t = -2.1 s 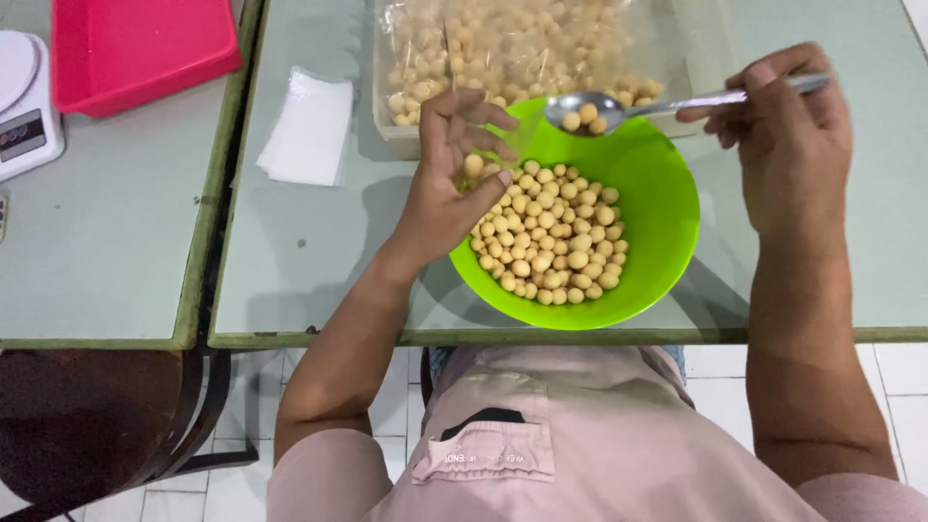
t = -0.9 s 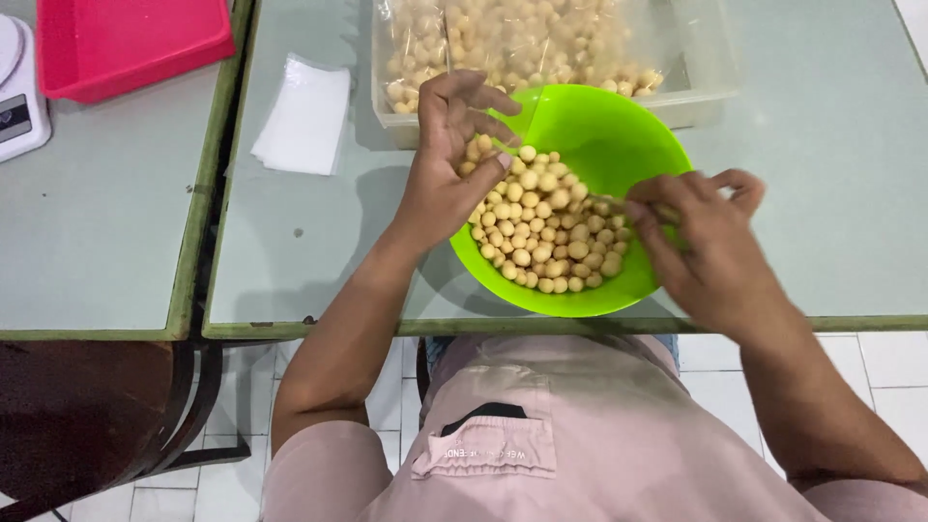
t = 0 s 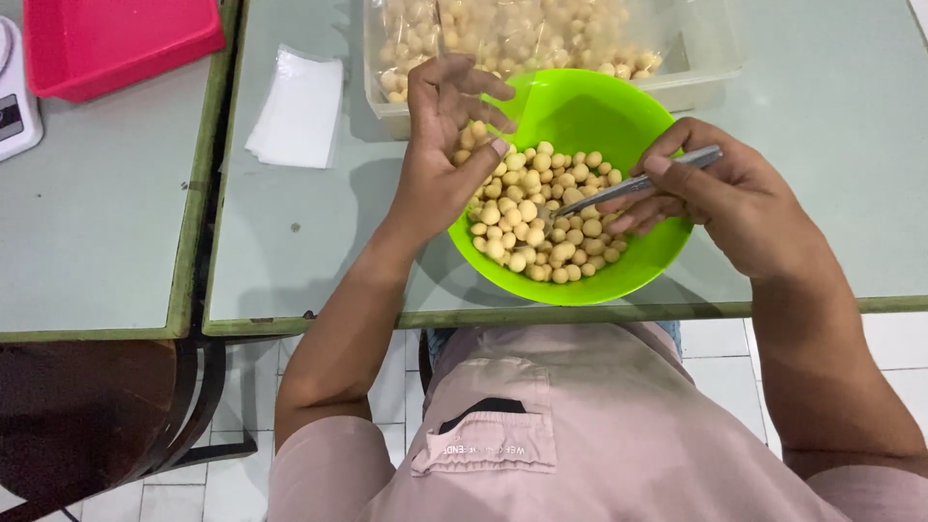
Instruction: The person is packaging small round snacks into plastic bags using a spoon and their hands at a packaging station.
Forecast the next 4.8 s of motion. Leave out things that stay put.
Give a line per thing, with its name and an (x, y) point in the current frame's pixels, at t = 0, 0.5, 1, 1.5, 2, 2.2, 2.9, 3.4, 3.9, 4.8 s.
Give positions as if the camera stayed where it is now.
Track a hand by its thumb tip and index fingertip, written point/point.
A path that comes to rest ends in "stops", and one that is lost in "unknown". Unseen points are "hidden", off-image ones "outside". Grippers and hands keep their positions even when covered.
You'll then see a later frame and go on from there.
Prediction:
metal spoon: (606, 196) (658, 117) (659, 113) (663, 112) outside outside (624, 189) (602, 205) (629, 144) (650, 100)
small clear plastic snack bag: (480, 112) (462, 106) (460, 95) (466, 97) (486, 109) (484, 108) (480, 106) (480, 111) (469, 106) (459, 100)
left hand: (500, 135)/(472, 69) (492, 125)/(444, 61) (489, 119)/(446, 57) (493, 123)/(452, 62) (504, 141)/(474, 66) (500, 141)/(473, 66) (495, 136)/(468, 66) (496, 136)/(467, 68) (492, 130)/(454, 68) (485, 120)/(444, 57)
right hand: (653, 164)/(643, 173) (724, 69)/(724, 86) (723, 75)/(716, 93) (723, 78)/(721, 90) outside/(818, 8) outside/(782, 0) (649, 190)/(649, 188) (636, 182)/(632, 187) (693, 106)/(694, 113) (710, 60)/(713, 78)

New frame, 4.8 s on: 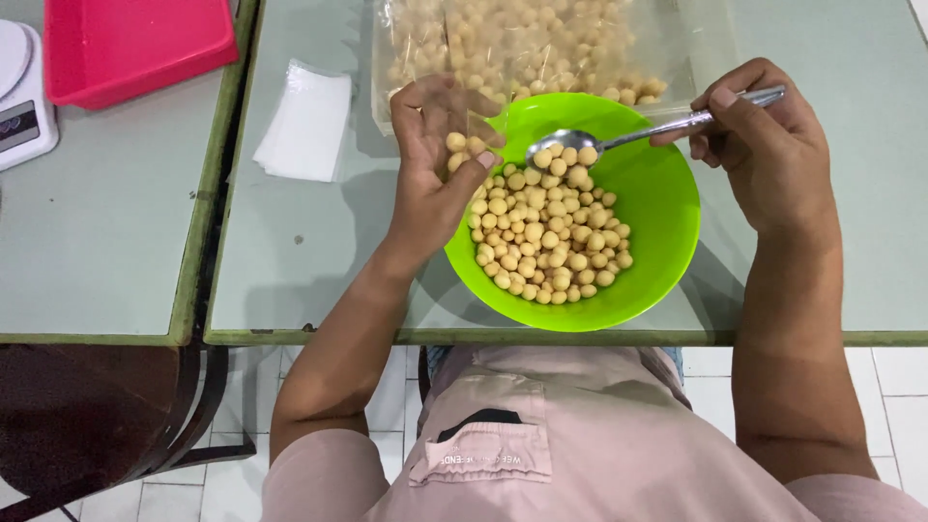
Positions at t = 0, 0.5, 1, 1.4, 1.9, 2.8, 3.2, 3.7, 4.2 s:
metal spoon: (655, 130) (657, 123) (659, 125) (748, 48) (750, 20) (591, 220) (600, 204) (660, 115) (666, 114)
small clear plastic snack bag: (465, 129) (467, 129) (469, 130) (486, 137) (485, 139) (482, 139) (478, 138) (469, 128) (470, 126)
left hand: (490, 148)/(451, 89) (494, 152)/(453, 94) (493, 155)/(456, 95) (502, 169)/(479, 97) (500, 171)/(478, 103) (499, 158)/(471, 98) (495, 157)/(463, 97) (488, 147)/(447, 87) (487, 149)/(453, 86)
right hand: (716, 94)/(719, 111) (719, 94)/(721, 107) (720, 93)/(722, 108) (839, 7)/(841, 30) (897, 32)/(850, 40) (617, 202)/(614, 207) (658, 171)/(659, 179) (731, 58)/(726, 84) (731, 73)/(728, 90)

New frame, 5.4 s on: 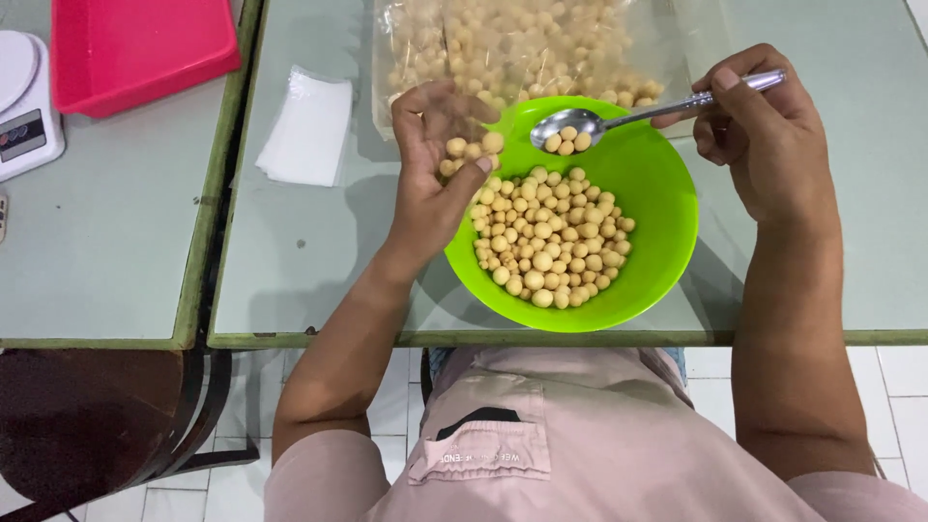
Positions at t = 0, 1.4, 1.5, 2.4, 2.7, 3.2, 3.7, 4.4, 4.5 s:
metal spoon: (658, 110) (712, 39) (715, 39) (699, 52) (726, 127) (585, 218) (597, 202) (654, 135) (658, 136)
small clear plastic snack bag: (468, 133) (486, 156) (488, 153) (489, 145) (476, 137) (468, 135) (464, 135) (457, 129) (458, 129)
left hand: (487, 154)/(450, 96) (516, 187)/(467, 102) (502, 185)/(468, 103) (500, 178)/(470, 115) (491, 165)/(457, 104) (475, 154)/(451, 98) (471, 155)/(444, 97) (463, 155)/(435, 99) (464, 155)/(435, 95)
right hand: (717, 74)/(721, 91) outside/(799, 14) outside/(813, 17) (832, 63)/(802, 61) (768, 105)/(763, 121) (602, 205)/(598, 209) (651, 163)/(652, 176) (713, 101)/(715, 119) (717, 104)/(723, 121)

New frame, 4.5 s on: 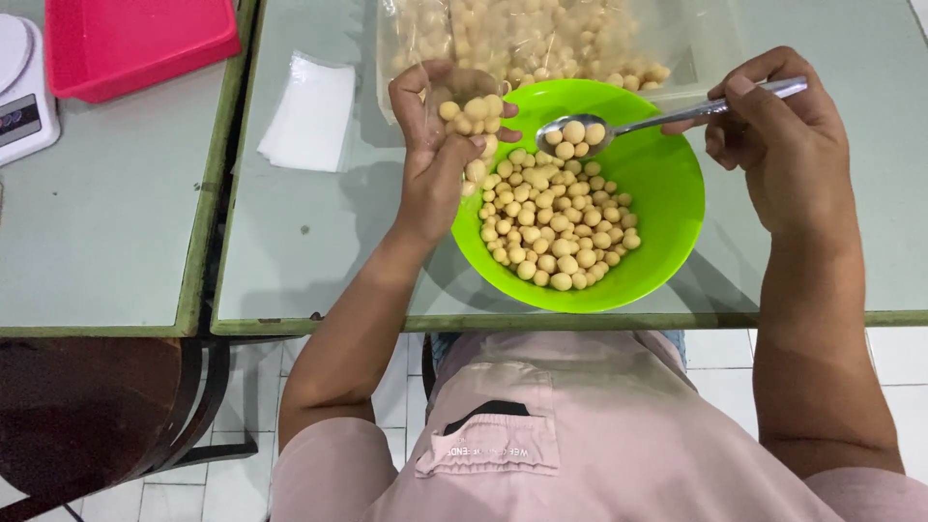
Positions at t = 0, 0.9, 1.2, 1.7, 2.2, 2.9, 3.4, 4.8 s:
metal spoon: (670, 117) outside outside (674, 150) (656, 160) (665, 157) stops
small clear plastic snack bag: (470, 109) (495, 119) (490, 117) (483, 135) (508, 126) (569, 99) (575, 98) (562, 140)
left hand: (475, 136)/(448, 73) (496, 153)/(475, 97) (497, 150)/(471, 84) (483, 105)/(470, 86) (495, 95)/(502, 56) (562, 111)/(547, 35) (556, 122)/(553, 71) (547, 112)/(561, 105)
right hand: (729, 84)/(736, 101) outside outside (721, 107)/(728, 119) (722, 106)/(733, 91) (595, 78)/(601, 73) (586, 117)/(594, 84) (599, 95)/(571, 114)

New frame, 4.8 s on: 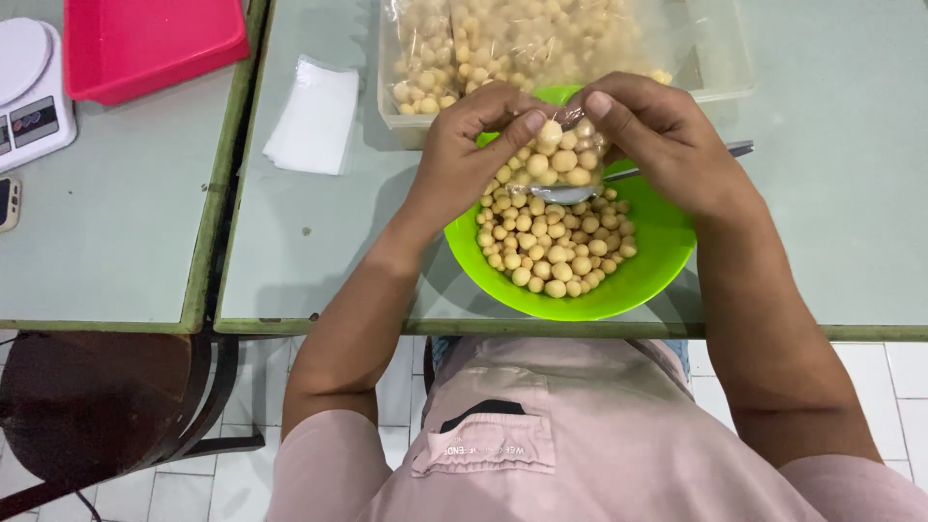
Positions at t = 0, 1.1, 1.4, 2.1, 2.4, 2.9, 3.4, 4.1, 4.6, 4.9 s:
metal spoon: (635, 171) (635, 171) (635, 171) (635, 171) (635, 171) (635, 171) (635, 171) (680, 148) (609, 186) (615, 191)
small clear plastic snack bag: (555, 146) (543, 139) (550, 140) (556, 148) (557, 150) (560, 162) (563, 154) (549, 132) (542, 121) (533, 112)
left hand: (539, 119)/(554, 112) (561, 170)/(570, 119) (563, 172)/(568, 127) (566, 187)/(572, 143) (564, 189)/(573, 144) (562, 208)/(574, 171) (568, 202)/(580, 152) (556, 166)/(562, 107) (551, 151)/(541, 87) (551, 144)/(540, 89)
right hand: (592, 102)/(566, 121) (577, 142)/(591, 80) (584, 129)/(633, 93) (602, 126)/(621, 120) (605, 138)/(611, 116) (587, 181)/(588, 133) (724, 80)/(722, 60) (759, 112)/(735, 104) (646, 156)/(634, 167) (685, 138)/(670, 151)

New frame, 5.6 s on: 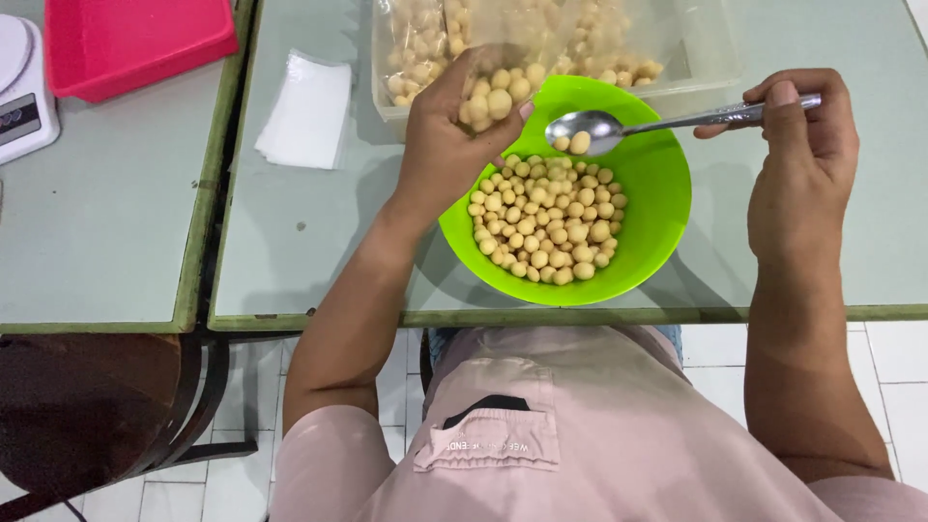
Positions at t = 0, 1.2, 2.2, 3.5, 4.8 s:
metal spoon: (682, 122) hidden (622, 167) stops
small clear plastic snack bag: (502, 83) (521, 99) (535, 105) (546, 121) (566, 101)
left hand: (528, 108)/(516, 62) (537, 150)/(539, 79) (510, 91)/(555, 72) (522, 105)/(533, 86) (545, 128)/(544, 110)

